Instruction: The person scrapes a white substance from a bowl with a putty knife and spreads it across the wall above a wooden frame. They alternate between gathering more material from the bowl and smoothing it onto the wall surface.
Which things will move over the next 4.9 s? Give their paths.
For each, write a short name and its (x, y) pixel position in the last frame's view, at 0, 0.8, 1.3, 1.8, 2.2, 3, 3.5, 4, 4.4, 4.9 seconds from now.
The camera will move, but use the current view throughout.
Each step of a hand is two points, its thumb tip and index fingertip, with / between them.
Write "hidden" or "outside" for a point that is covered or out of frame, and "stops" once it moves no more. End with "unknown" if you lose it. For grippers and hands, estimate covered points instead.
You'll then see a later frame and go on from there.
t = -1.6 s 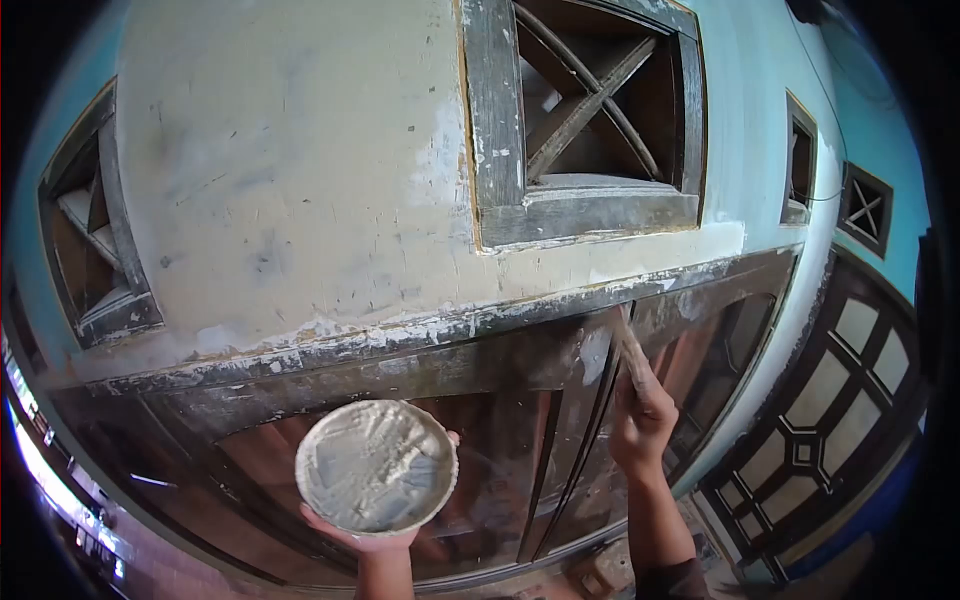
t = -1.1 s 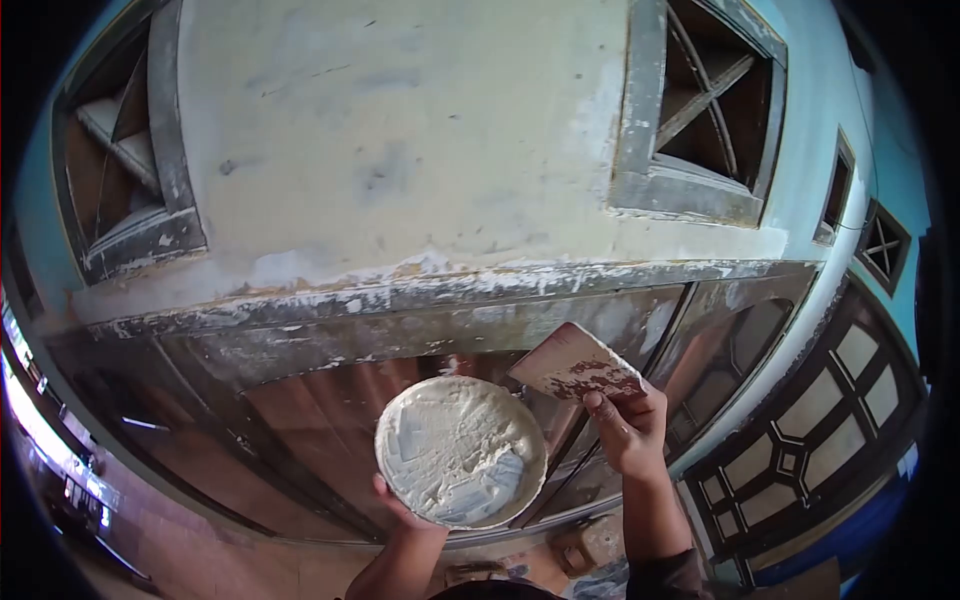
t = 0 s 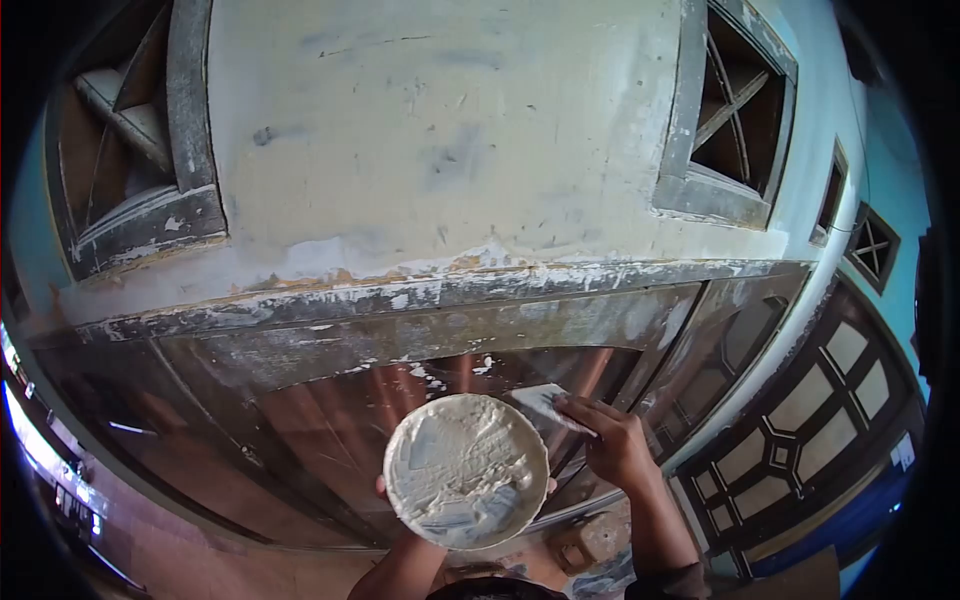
round bowl of white putty: (466, 471) hidden hidden (464, 488) (465, 485) (451, 470) (447, 474) (451, 480) (440, 470) (435, 464)
flat rectangular putty scraper: (552, 408) (481, 507) (489, 487) (553, 438) (541, 430) (475, 460) (488, 442) (462, 435) (462, 469) (450, 484)
right hand: (580, 433)/(563, 402) (519, 550)/(490, 522) (531, 529)/(500, 497) (560, 463)/(557, 440) (545, 451)/(549, 434) (507, 499)/(482, 451) (500, 466)/(500, 454) (493, 466)/(483, 448) (476, 502)/(444, 472) (471, 526)/(435, 480)

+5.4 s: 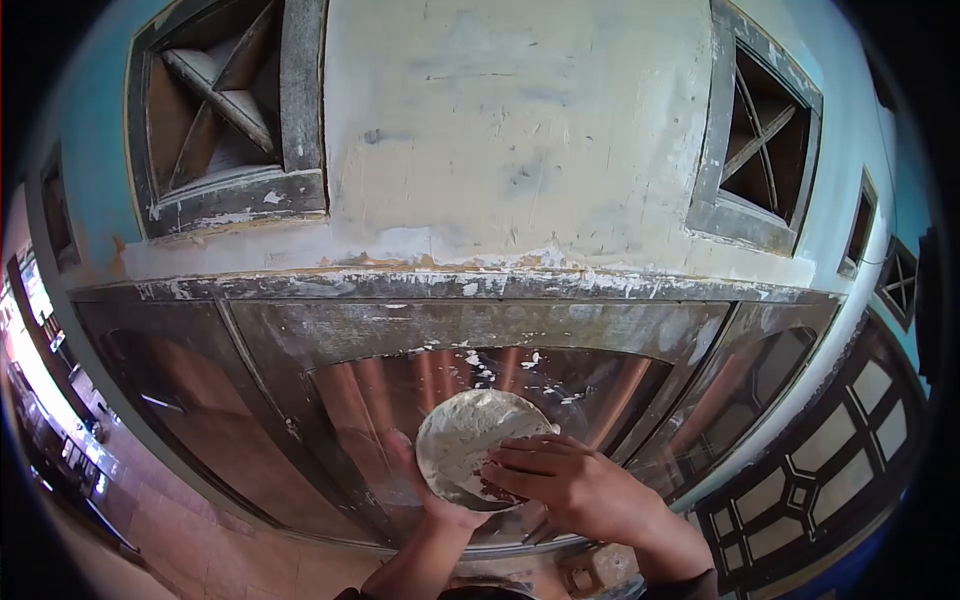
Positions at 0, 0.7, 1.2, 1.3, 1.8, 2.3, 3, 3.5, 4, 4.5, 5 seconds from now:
round bowl of white putty: (483, 449) (462, 437) (435, 441) (420, 444) (306, 443) (304, 444) (271, 443) (270, 434) (273, 437) (288, 439) (295, 435)
flat rectangular putty scraper: (502, 462) (522, 396) (471, 270) (452, 261) (444, 265) (438, 275) (443, 291) (432, 270) (469, 257) (491, 251) (454, 268)
left hand: (391, 438)/(474, 406) (366, 419)/(440, 380) (344, 430)/(415, 393) (333, 436)/(400, 398) (231, 447)/(285, 388) (227, 452)/(281, 391) (193, 456)/(248, 386) (197, 453)/(239, 386) (198, 451)/(247, 383) (208, 450)/(266, 384) (215, 452)/(257, 385)
right hand: (529, 499)/(491, 471) (545, 416)/(535, 396) (459, 344)/(444, 268) (437, 338)/(420, 261) (428, 330)/(407, 271) (426, 332)/(403, 276) (433, 353)/(413, 294) (419, 335)/(397, 271) (447, 318)/(434, 254) (476, 313)/(454, 259) (444, 323)/(418, 272)

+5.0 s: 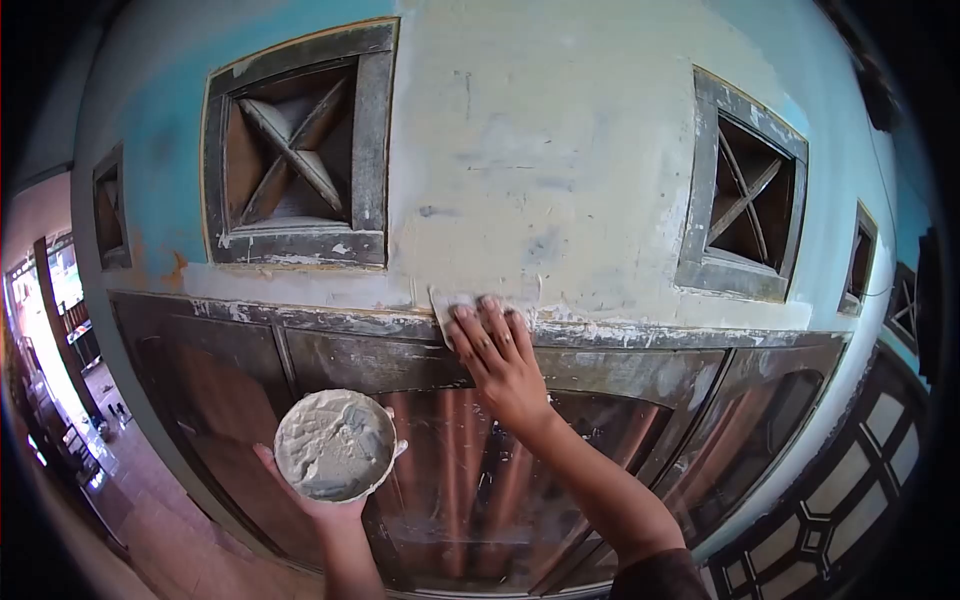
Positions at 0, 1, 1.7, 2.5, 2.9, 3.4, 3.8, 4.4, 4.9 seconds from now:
round bowl of white putty: (334, 446) (273, 451) (318, 439) (360, 443) (380, 444) (534, 474) (596, 474) (623, 470) (625, 469)
flat rectangular putty scraper: (483, 318) (475, 335) (561, 299) (600, 357) (609, 374) (613, 473) (622, 453) (647, 456) (653, 471)
left hand: (258, 451)/(307, 399) (203, 463)/(253, 402) (244, 444)/(301, 394) (283, 440)/(353, 399) (304, 439)/(368, 395) (453, 452)/(523, 426) (518, 456)/(589, 424) (564, 445)/(611, 418) (548, 451)/(616, 417)
right hand: (472, 362)/(455, 319) (472, 384)/(450, 346) (552, 341)/(541, 294) (586, 393)/(585, 359) (597, 409)/(598, 379) (624, 503)/(618, 475) (634, 488)/(622, 451) (657, 488)/(644, 461) (660, 502)/(647, 481)

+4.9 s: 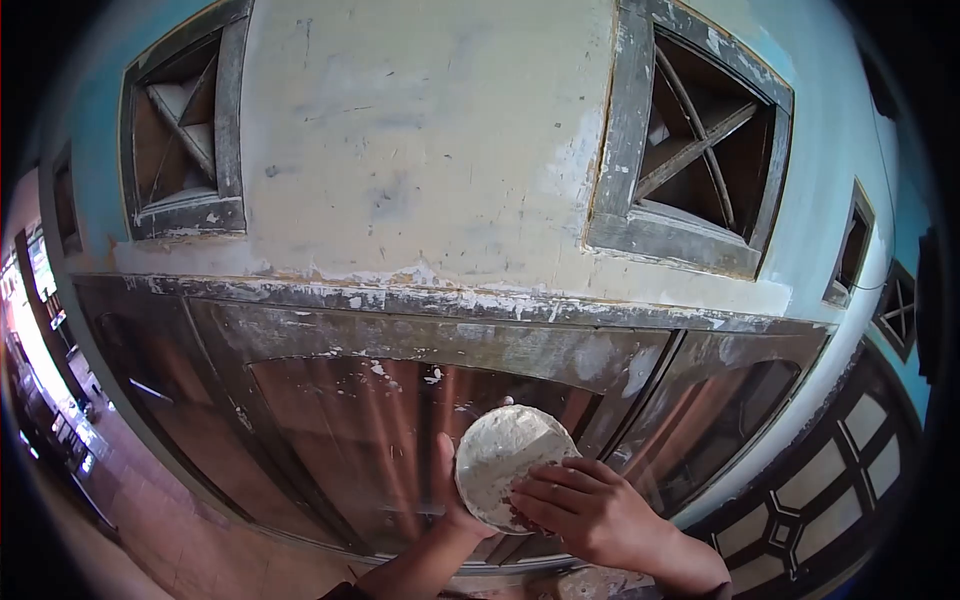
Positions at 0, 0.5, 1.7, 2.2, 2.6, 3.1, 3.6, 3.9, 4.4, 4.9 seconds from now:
round bowl of white putty: (516, 468) (506, 463) (369, 422) (278, 412) (245, 413) (248, 417) (271, 434) (269, 436) (266, 436) (275, 429)
flat rectangular putty scraper: (534, 483) (519, 481) (437, 390) (305, 149) (307, 196) (302, 224) (296, 246) (306, 187) (342, 178) (451, 190)
left hand: (426, 435)/(507, 405) (414, 436)/(491, 401) (291, 394)/(352, 357) (207, 396)/(258, 354) (186, 400)/(232, 360) (187, 404)/(230, 362) (211, 419)/(256, 386) (210, 420)/(254, 388) (207, 419)/(249, 388) (213, 405)/(265, 377)
right hand: (542, 523)/(522, 495) (534, 517)/(505, 491) (462, 409)/(452, 393) (315, 221)/(285, 148) (295, 260)/(278, 203) (291, 284)/(274, 228) (295, 296)/(274, 238) (299, 253)/(275, 188) (342, 252)/(310, 179) (454, 254)/(422, 178)

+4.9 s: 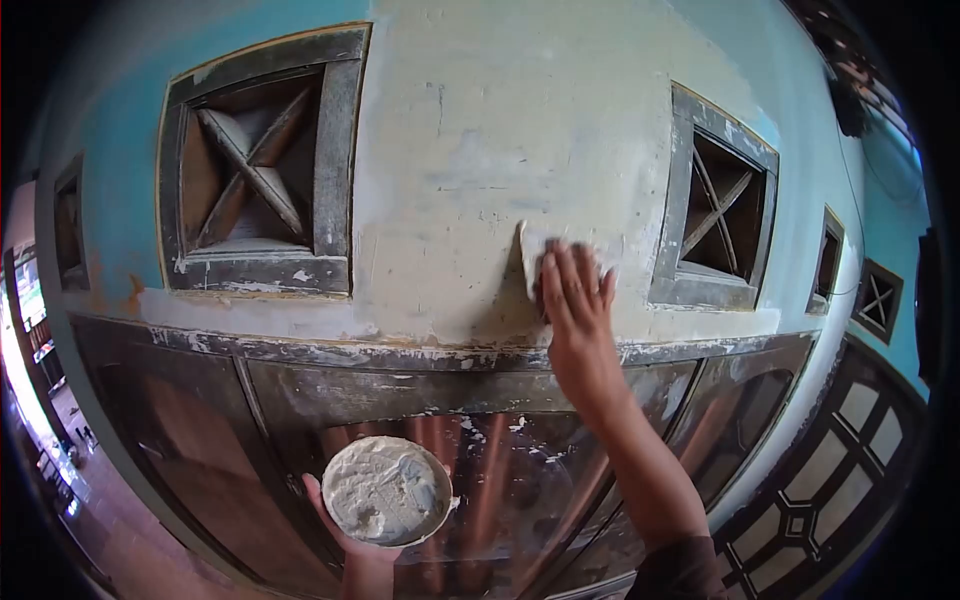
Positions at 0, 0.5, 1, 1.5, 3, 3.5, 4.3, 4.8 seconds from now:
round bowl of white putty: (387, 492) (419, 493) (449, 512) (465, 503) (453, 506) (438, 502) (448, 500) (433, 496)
flat rectangular putty scraper: (569, 265) (592, 300) (479, 508) (489, 471) (466, 467) (450, 496) (504, 445) (448, 500)
left hand: (304, 476)/(373, 442) (339, 475)/(405, 443) (372, 493)/(438, 468) (382, 497)/(441, 461) (366, 491)/(430, 458) (357, 485)/(424, 455) (366, 480)/(428, 452) (351, 478)/(415, 446)
right hand: (565, 317)/(549, 256) (590, 344)/(577, 294) (516, 539)/(483, 517) (505, 493)/(493, 474) (502, 496)/(469, 473) (481, 538)/(450, 512) (534, 461)/(521, 439) (483, 533)/(438, 507)

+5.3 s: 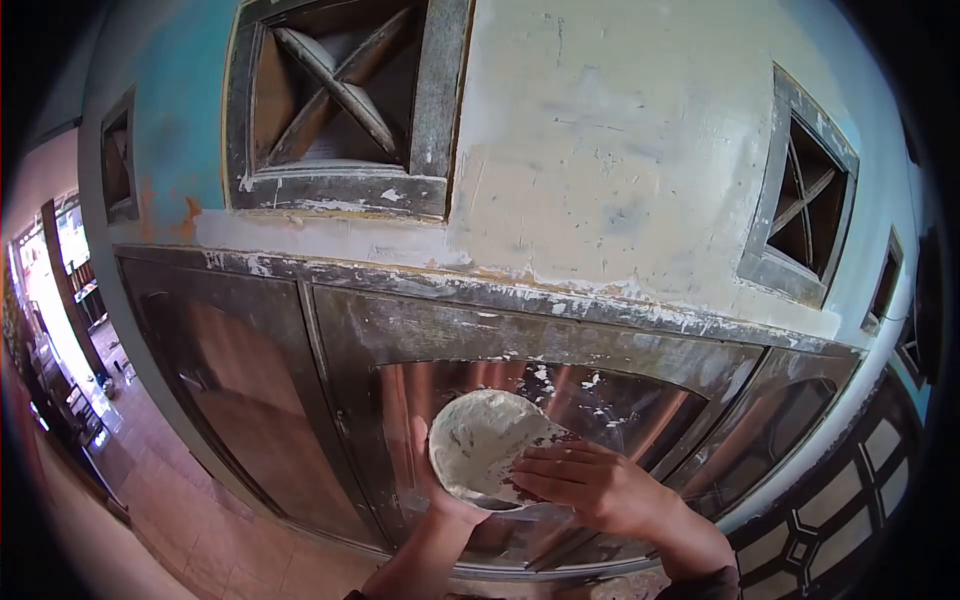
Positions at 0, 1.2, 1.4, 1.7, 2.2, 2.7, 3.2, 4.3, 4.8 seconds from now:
round bowl of white putty: (492, 449) (458, 438) (452, 438) (424, 440) (424, 439) (433, 443) (414, 449) (414, 449) (421, 445)
flat rectangular putty scraper: (525, 456) (692, 235) (620, 44) (559, 40) (550, 89) (550, 128) (530, 169) (555, 149) (566, 104)
left hand: (410, 424)/(485, 399) (365, 414)/(444, 372) (358, 413)/(445, 369) (329, 424)/(403, 368) (332, 422)/(406, 368) (342, 431)/(415, 389) (326, 440)/(390, 408) (325, 437)/(393, 400) (331, 433)/(401, 397)
right hand: (559, 502)/(520, 473) (713, 300)/(715, 254) (663, 128)/(635, 50) (537, 83)/(529, 31) (533, 144)/(530, 80) (531, 186)/(522, 123) (523, 244)/(505, 178) (541, 218)/(525, 142) (555, 163)/(540, 85)

